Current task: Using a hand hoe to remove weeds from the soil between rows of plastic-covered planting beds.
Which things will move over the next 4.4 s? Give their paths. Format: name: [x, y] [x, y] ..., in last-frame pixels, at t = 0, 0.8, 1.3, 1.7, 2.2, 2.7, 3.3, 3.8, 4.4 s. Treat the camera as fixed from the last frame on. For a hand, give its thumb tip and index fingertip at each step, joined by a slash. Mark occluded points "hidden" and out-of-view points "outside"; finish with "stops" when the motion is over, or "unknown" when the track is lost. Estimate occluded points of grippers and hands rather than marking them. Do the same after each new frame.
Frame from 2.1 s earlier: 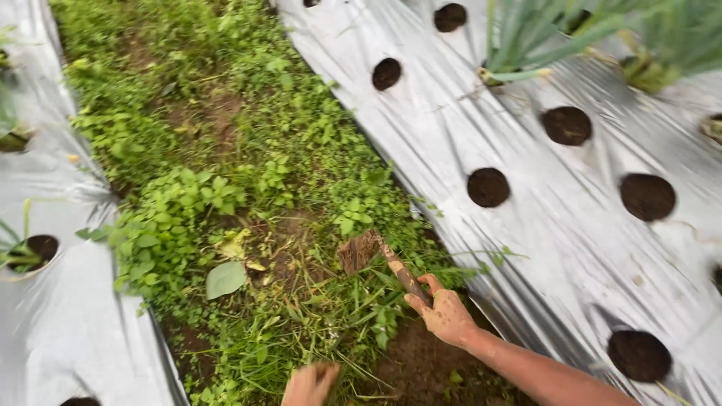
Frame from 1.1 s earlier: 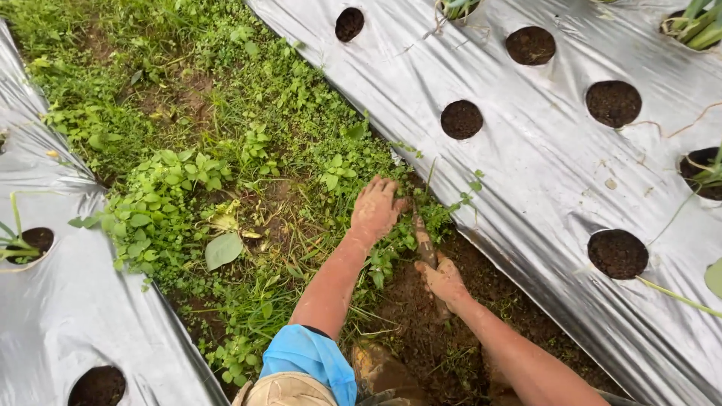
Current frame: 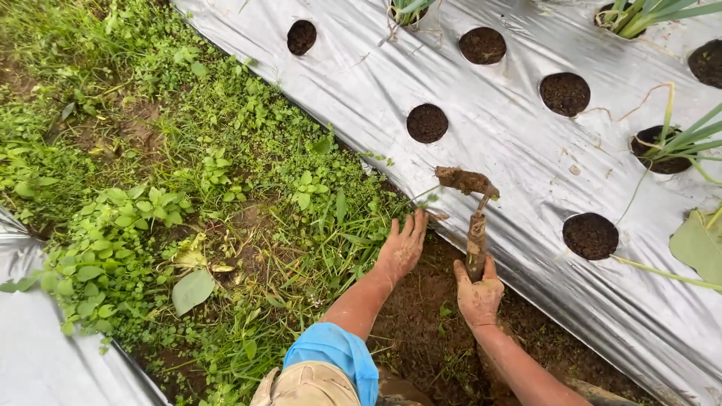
muddy hand hoe with wooden handle: [477, 226] [445, 251] [438, 247] [445, 257] [440, 281] [443, 281] [449, 256] [435, 250] [439, 250]
left hand: [414, 242]/[426, 218] [399, 245]/[402, 242] [397, 247]/[401, 241] [397, 248]/[401, 244] [395, 250]/[396, 250] [385, 248]/[386, 247] [382, 244]/[384, 244] stops
right hand: [456, 259]/[482, 254] [445, 286]/[461, 271] [440, 285]/[458, 269] [444, 296]/[456, 287] [435, 320]/[450, 303] [436, 319]/[445, 309] [442, 295]/[450, 288] [436, 289]/[444, 281] [435, 289]/[453, 274]

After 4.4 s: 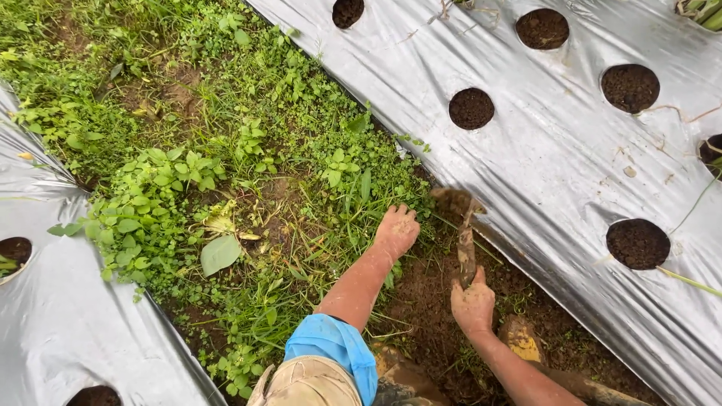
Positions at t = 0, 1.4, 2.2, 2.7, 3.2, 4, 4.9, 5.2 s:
muddy hand hoe with wooden handle: [466, 242] [461, 265] [461, 269] [465, 237] [455, 224] [451, 217] [461, 242] [450, 282]
left hand: [406, 235]/[413, 226] [404, 238]/[413, 226] [434, 208]/[427, 191] [415, 215]/[418, 209] [404, 224]/[411, 210] [407, 219]/[406, 220] [427, 249]/[408, 234] [397, 260]/[405, 247]
right hand: [458, 280]/[478, 268] [452, 303]/[460, 298] [452, 308]/[474, 292] [456, 274]/[466, 268] [452, 265]/[463, 257] [446, 259]/[455, 253] [449, 283]/[461, 274] [431, 322]/[439, 312]

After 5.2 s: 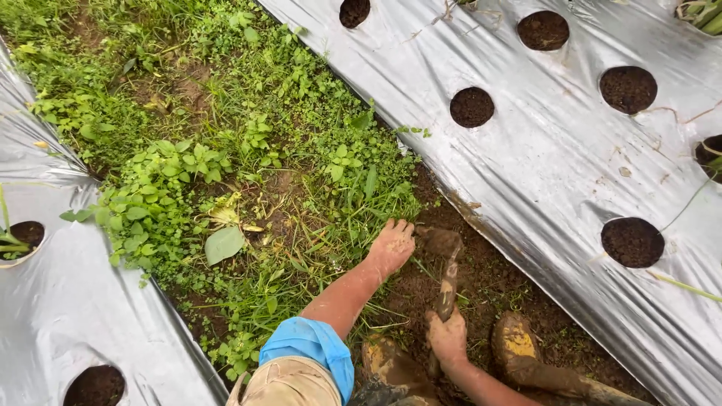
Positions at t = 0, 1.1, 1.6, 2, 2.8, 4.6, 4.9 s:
muddy hand hoe with wooden handle: [449, 277] [465, 257] [462, 251] [464, 250] [466, 267] [453, 261] [460, 246]
left hand: [397, 254]/[406, 242] [376, 256]/[398, 245] [382, 250]/[381, 247] [379, 250]/[385, 244] [377, 250]/[383, 244] [421, 227]/[422, 222] [387, 251]/[394, 244]
right hand: [429, 316]/[437, 306] [445, 294]/[454, 287] [443, 288]/[454, 281] [449, 291]/[457, 285] [444, 302]/[456, 294] [437, 294]/[445, 289] [441, 289]/[444, 287]

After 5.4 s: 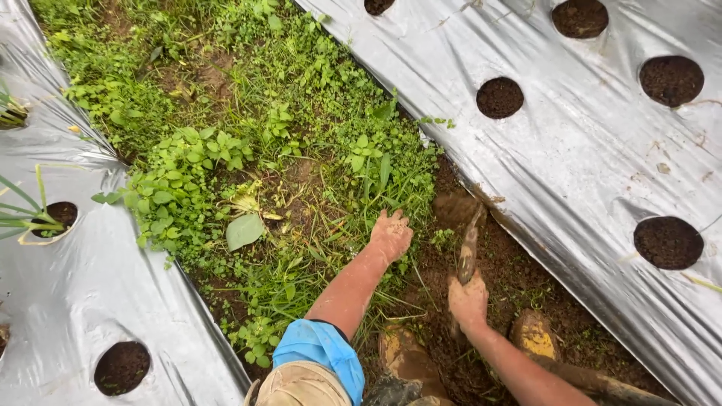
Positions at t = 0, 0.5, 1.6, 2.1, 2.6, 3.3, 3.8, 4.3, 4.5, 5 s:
muddy hand hoe with wooden handle: [469, 241] [463, 225] [473, 204] [458, 203] [453, 213] [460, 220] [456, 232] [450, 256] [447, 253] [466, 249]
left hand: [401, 240]/[404, 234] [403, 239]/[403, 233] [401, 241]/[402, 234] [400, 243]/[401, 235] [400, 245]/[401, 238] [402, 250]/[402, 238] [420, 247]/[424, 231] [411, 237]/[429, 216] [405, 243]/[423, 229] [396, 253]/[406, 245]
right hand: [451, 281]/[461, 275] [450, 264]/[461, 259] [455, 244]/[464, 241] [453, 247]/[467, 238] [449, 258]/[461, 245] [450, 265]/[459, 258] [442, 269]/[445, 269] [433, 290]/[435, 289] [437, 291]/[443, 284] [444, 281]/[449, 278]

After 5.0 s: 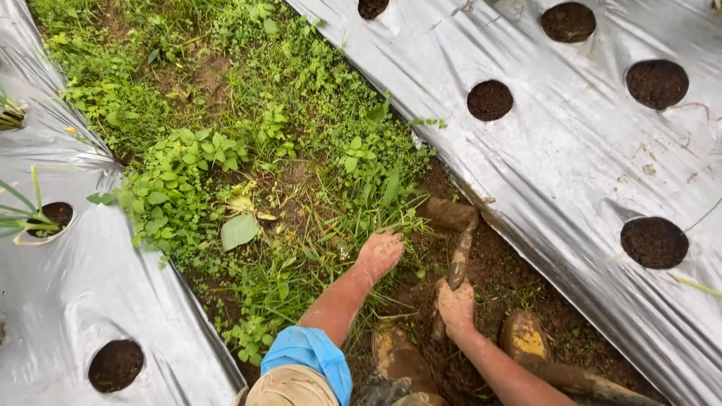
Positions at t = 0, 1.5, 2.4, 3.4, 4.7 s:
muddy hand hoe with wooden handle: [460, 253] [437, 290] [455, 251] [437, 259] [431, 238]
left hand: [392, 257]/[402, 249] [359, 257]/[376, 243] [367, 245]/[366, 247] [356, 252]/[359, 250] [361, 250]/[362, 254]
right hand: [439, 285]/[444, 282] [425, 322]/[419, 323] [432, 286]/[431, 288] [419, 291]/[419, 290] [415, 268]/[416, 266]

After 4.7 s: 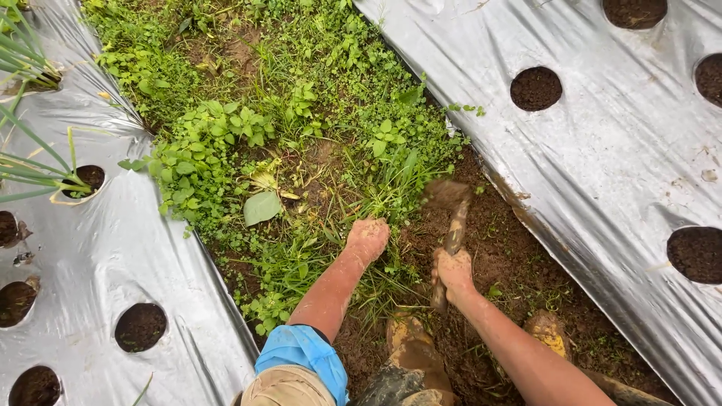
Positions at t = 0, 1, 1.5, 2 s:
muddy hand hoe with wooden handle: [457, 227] [430, 241] stops
left hand: [381, 233]/[382, 237] [382, 243]/[382, 243] [406, 238]/[432, 212] [397, 240]/[405, 223]
right hand: [437, 256]/[439, 254] [423, 267]/[420, 269] [418, 277]/[420, 278] [420, 273]/[430, 268]

